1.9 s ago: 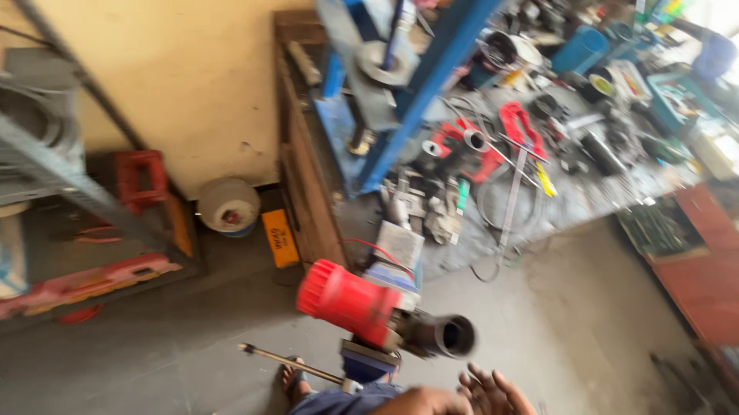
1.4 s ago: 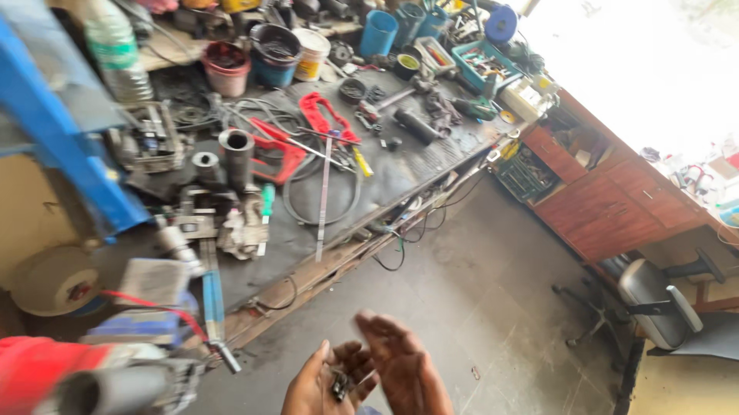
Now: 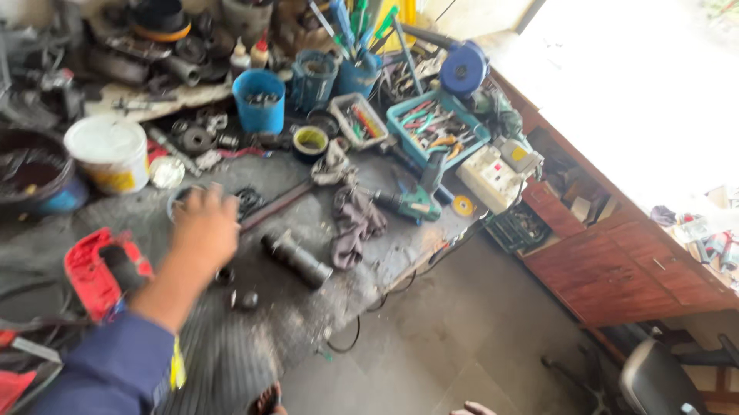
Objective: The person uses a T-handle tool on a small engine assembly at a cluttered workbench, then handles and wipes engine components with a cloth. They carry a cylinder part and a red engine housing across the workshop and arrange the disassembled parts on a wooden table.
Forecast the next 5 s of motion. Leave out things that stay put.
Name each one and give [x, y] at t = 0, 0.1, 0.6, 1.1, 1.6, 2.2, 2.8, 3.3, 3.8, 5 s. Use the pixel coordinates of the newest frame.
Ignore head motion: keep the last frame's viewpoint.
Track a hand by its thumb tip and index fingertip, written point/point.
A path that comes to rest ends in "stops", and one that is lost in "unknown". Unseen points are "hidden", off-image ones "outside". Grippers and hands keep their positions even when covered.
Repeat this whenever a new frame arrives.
dark metal tube part: [297, 258] [297, 258] [297, 258] [297, 258] [297, 258] [282, 244] [149, 274] outside outside outside
purple-grey rag: [356, 225] [356, 225] [357, 198] [400, 165] [328, 199] [337, 209] stops
left hand: [248, 226]/[245, 210] [306, 240]/[300, 215] [374, 208]/[374, 196] [459, 222]/[407, 174] [456, 268]/[449, 247] outside outside outside outside unknown

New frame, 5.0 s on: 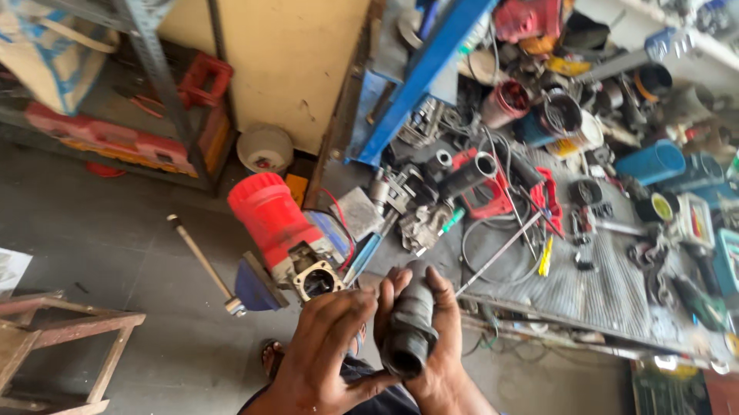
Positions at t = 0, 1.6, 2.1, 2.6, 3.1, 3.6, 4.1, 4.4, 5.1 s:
red motor housing with metal crankcase: [281, 231] [281, 231] [281, 231] [281, 231] [281, 231] [281, 231] [287, 243] [287, 243] [293, 242]
flanged steel cylinder barrel: [410, 323] [520, 308] [589, 284] [582, 280] [574, 277] stops
steel vise handle: [203, 263] [203, 263] [203, 263] [203, 263] [203, 263] [217, 275] [240, 328] [268, 349] [217, 272]
right hand: [435, 268]/[415, 274] [497, 310]/[528, 290] [580, 274]/[610, 278] [556, 246]/[573, 234] [385, 318]/[383, 260] [315, 343]/[346, 268] [304, 311]/[340, 262] [307, 314]/[339, 267] [311, 292]/[341, 243]

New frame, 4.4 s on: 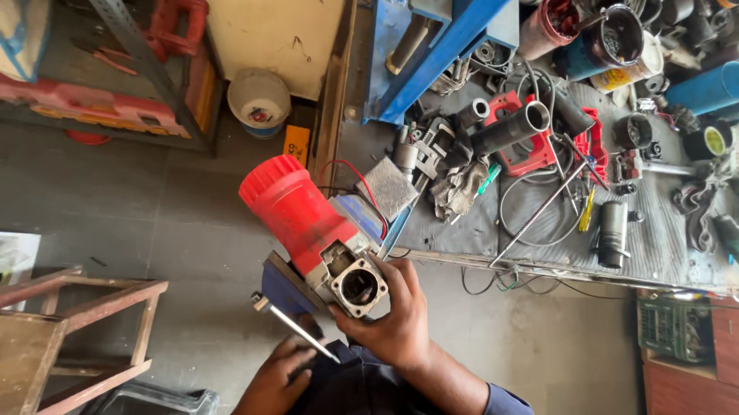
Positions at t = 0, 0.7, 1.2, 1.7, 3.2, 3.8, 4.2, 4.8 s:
red motor housing with metal crankcase: [309, 233] [327, 244] [338, 249] [353, 256] [364, 265] stops
steel vise handle: [297, 329] [232, 260] [233, 261] [272, 301] [233, 272] stops
left hand: [310, 368]/[323, 337] [242, 282]/[208, 241] [252, 284]/[220, 244] [261, 298]/[274, 316] [169, 271]/[199, 251] [214, 301]/[121, 280] [421, 318]/[417, 271] [480, 204]/[483, 186]
right hand: [339, 307]/[371, 254] [352, 307]/[383, 246] [337, 252]/[390, 195] [343, 287]/[393, 231] [394, 394]/[475, 245] [406, 324]/[440, 271] [465, 298]/[474, 293] [577, 261]/[580, 248]

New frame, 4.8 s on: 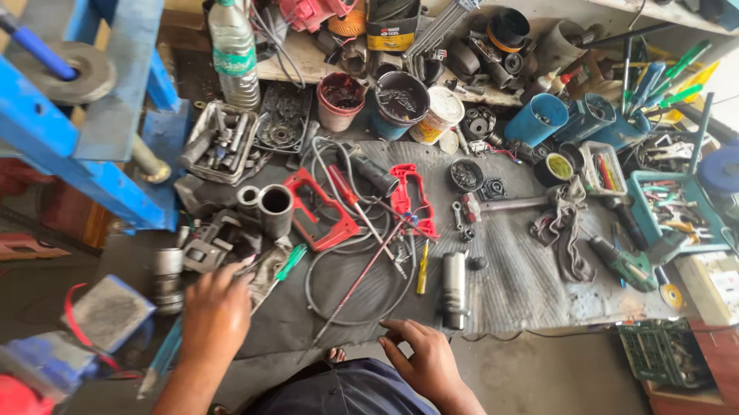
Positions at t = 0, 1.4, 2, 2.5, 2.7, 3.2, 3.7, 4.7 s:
red T-handle wrench: [363, 277] [363, 277] [363, 277] [363, 277] [367, 266] [360, 245] outside hidden
dirty beige cloth: [266, 267] [350, 294] [358, 275] [242, 311] stops
left hand: [250, 300]/[250, 280] [368, 265]/[385, 262] [358, 277]/[353, 274] [325, 301]/[309, 289] [339, 319]/[325, 303] [307, 329]/[288, 329] outside outside
right hand: [383, 342]/[384, 325] [467, 329]/[394, 309] [482, 358]/[426, 340] [433, 264]/[435, 251] [417, 235]/[423, 218] [400, 210]/[402, 201] unknown

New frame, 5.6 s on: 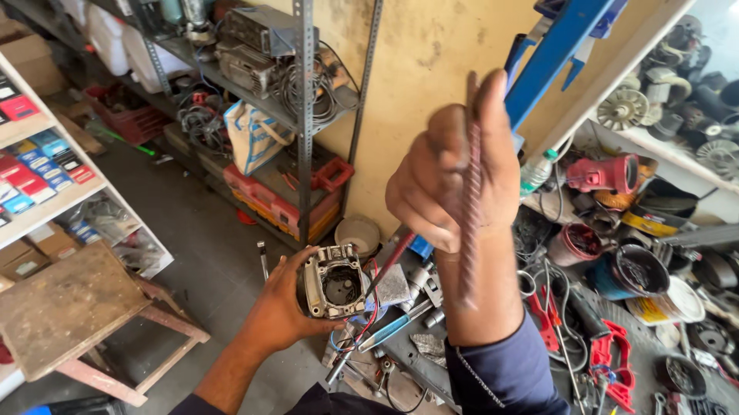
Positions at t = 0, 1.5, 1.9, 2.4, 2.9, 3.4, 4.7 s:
red T-handle wrench: [410, 231] [446, 153] [419, 156] [437, 196] [434, 152] [424, 150] [447, 152]
left hand: [334, 328]/[308, 249] [392, 261]/[376, 254] [392, 249]/[369, 240] [409, 258]/[387, 237] [395, 251]/[381, 240] [399, 251]/[382, 238] unknown
right hand: [492, 101]/[434, 151] [467, 72]/[462, 162] [509, 130]/[432, 139] [481, 120]/[436, 177] [472, 83]/[438, 161] [471, 92]/[426, 152] [515, 113]/[478, 129]

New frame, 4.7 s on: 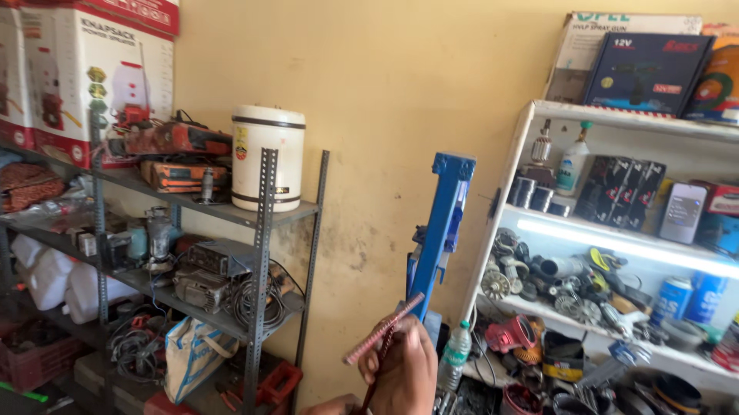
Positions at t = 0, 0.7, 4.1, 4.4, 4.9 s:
red T-handle wrench: [381, 352] [375, 362] hidden [319, 322] [340, 316]
right hand: [415, 319]/[396, 332] [358, 401]/[359, 371] outside [509, 406]/[522, 377] [313, 297]/[344, 301]

